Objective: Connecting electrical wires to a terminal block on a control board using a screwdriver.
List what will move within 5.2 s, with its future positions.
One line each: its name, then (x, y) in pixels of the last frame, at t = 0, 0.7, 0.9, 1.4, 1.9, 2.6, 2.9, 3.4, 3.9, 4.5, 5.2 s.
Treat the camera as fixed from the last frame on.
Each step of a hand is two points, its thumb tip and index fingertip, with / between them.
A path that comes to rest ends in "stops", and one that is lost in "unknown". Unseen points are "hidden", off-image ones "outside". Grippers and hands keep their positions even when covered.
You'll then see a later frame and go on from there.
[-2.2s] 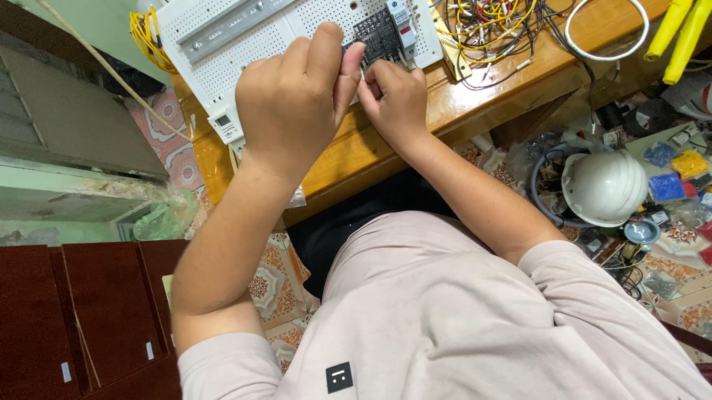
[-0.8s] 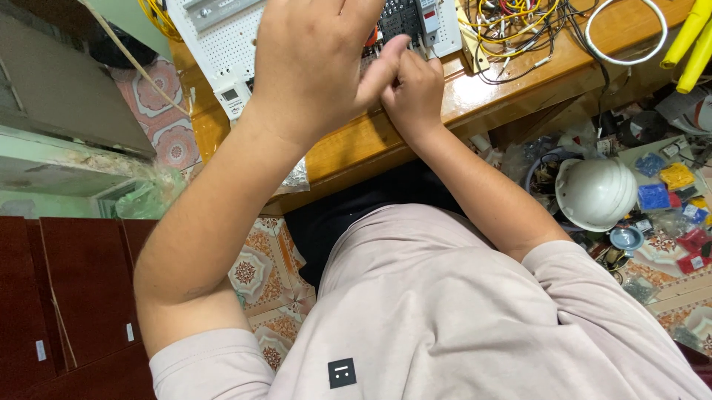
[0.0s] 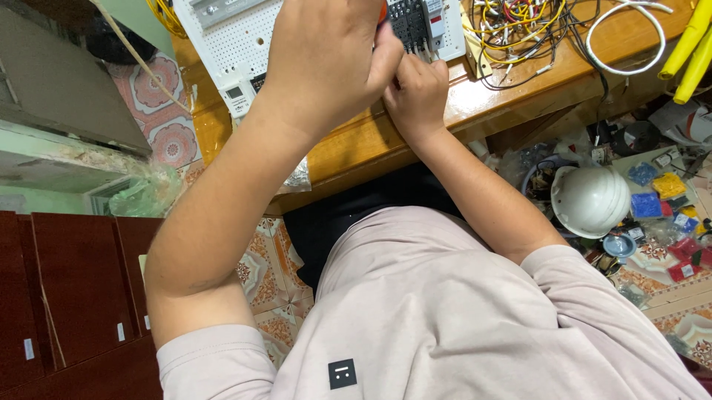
blue and orange screwdriver: (383, 11) (368, 17) (366, 16) (364, 131) (433, 110) (485, 79) (486, 75) (454, 86) (442, 107) (435, 107) (430, 108)
left hand: (388, 18)/(370, 21) (368, 29)/(358, 6) (363, 27)/(352, 7) (357, 138)/(353, 112) (379, 106)/(375, 100) (391, 71)/(396, 90) stops
right hand: (387, 66)/(395, 80) (396, 65)/(399, 79) (387, 64)/(396, 77) (406, 114)/(401, 96) (433, 128)/(423, 114) (471, 95)/(472, 71) (468, 95)/(470, 70) (434, 88)/(450, 72) (419, 103)/(431, 94) (410, 101)/(420, 93) (406, 103)/(414, 92)

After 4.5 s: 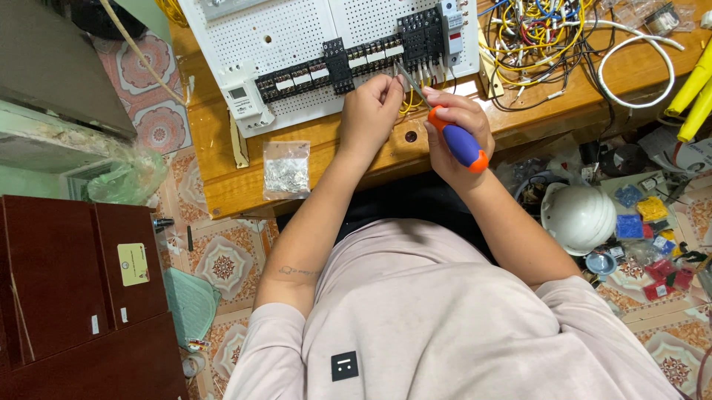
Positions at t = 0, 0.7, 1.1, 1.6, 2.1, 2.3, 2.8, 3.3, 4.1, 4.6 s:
blue and orange screwdriver: (447, 127) (443, 128) (442, 128) (431, 133) (439, 134) (458, 132) (480, 141) (486, 138) (483, 119) (551, 126)
left hand: (398, 80)/(402, 101) (398, 81)/(401, 102) (399, 82)/(401, 104) (400, 80)/(397, 108) (401, 80)/(396, 109) (402, 80)/(399, 110) (382, 100)/(379, 89) (396, 97)/(397, 92) (385, 109)/(389, 104) (390, 112)/(387, 110)
right hand: (422, 118)/(433, 111) (418, 120)/(428, 110) (419, 120)/(429, 109) (417, 127)/(419, 118) (426, 130)/(429, 121) (441, 129)/(451, 122) (462, 138)/(480, 132) (467, 136)/(488, 131) (467, 119)/(483, 109) (536, 126)/(552, 113)

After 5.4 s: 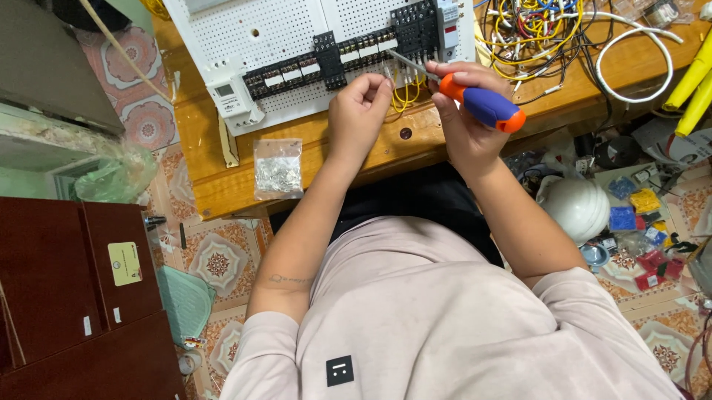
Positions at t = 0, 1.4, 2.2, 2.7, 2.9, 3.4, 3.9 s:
blue and orange screwdriver: (463, 92) (446, 64) (438, 62) (437, 62) (436, 61) (422, 50) (420, 44)
right hand: (439, 95)/(456, 82) (421, 74)/(439, 51) (409, 73)/(432, 48) (411, 72)/(433, 50) (408, 75)/(432, 48) (399, 59)/(417, 37) (409, 53)/(413, 13)

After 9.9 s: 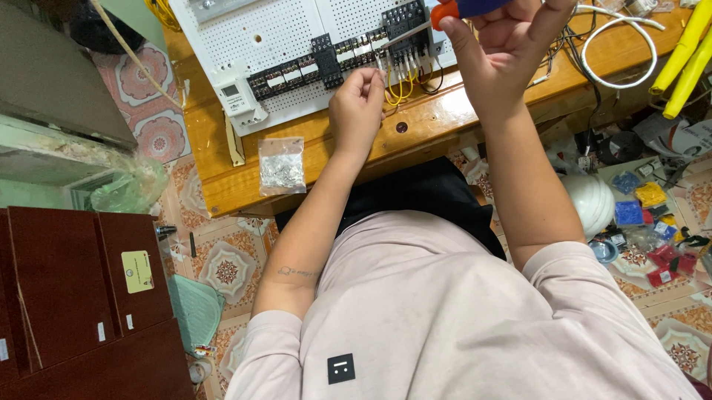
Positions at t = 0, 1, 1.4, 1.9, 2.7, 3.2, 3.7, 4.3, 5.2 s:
blue and orange screwdriver: (447, 13) (556, 50) (539, 65) (535, 64) (535, 69) (535, 70) (534, 73) (534, 73) (441, 31)
right hand: (449, 20)/outside (557, 46)/(672, 26) (543, 52)/(629, 17) (537, 52)/(620, 16) (536, 57)/(617, 20) (538, 58)/(619, 20) (539, 61)/(619, 24) (538, 62)/(615, 25) (418, 44)/(444, 12)

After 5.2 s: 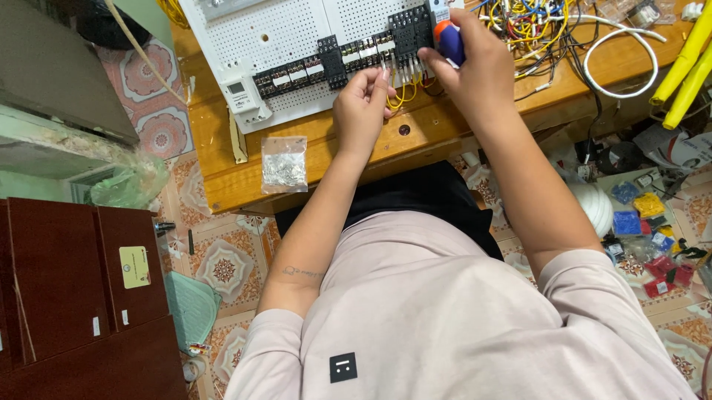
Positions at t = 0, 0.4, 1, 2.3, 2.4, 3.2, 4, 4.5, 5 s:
blue and orange screwdriver: (446, 37) (439, 20) (439, 17) (439, 20) (439, 20) (447, 34) (465, 99) (453, 86) (450, 84)
right hand: (423, 49)/(449, 18) (440, 41)/(453, 10) (436, 30)/(453, 27) (436, 33)/(452, 26) (436, 32)/(453, 27) (436, 43)/(449, 33) (456, 95)/(476, 89) (440, 82)/(460, 78) (435, 79)/(455, 74)

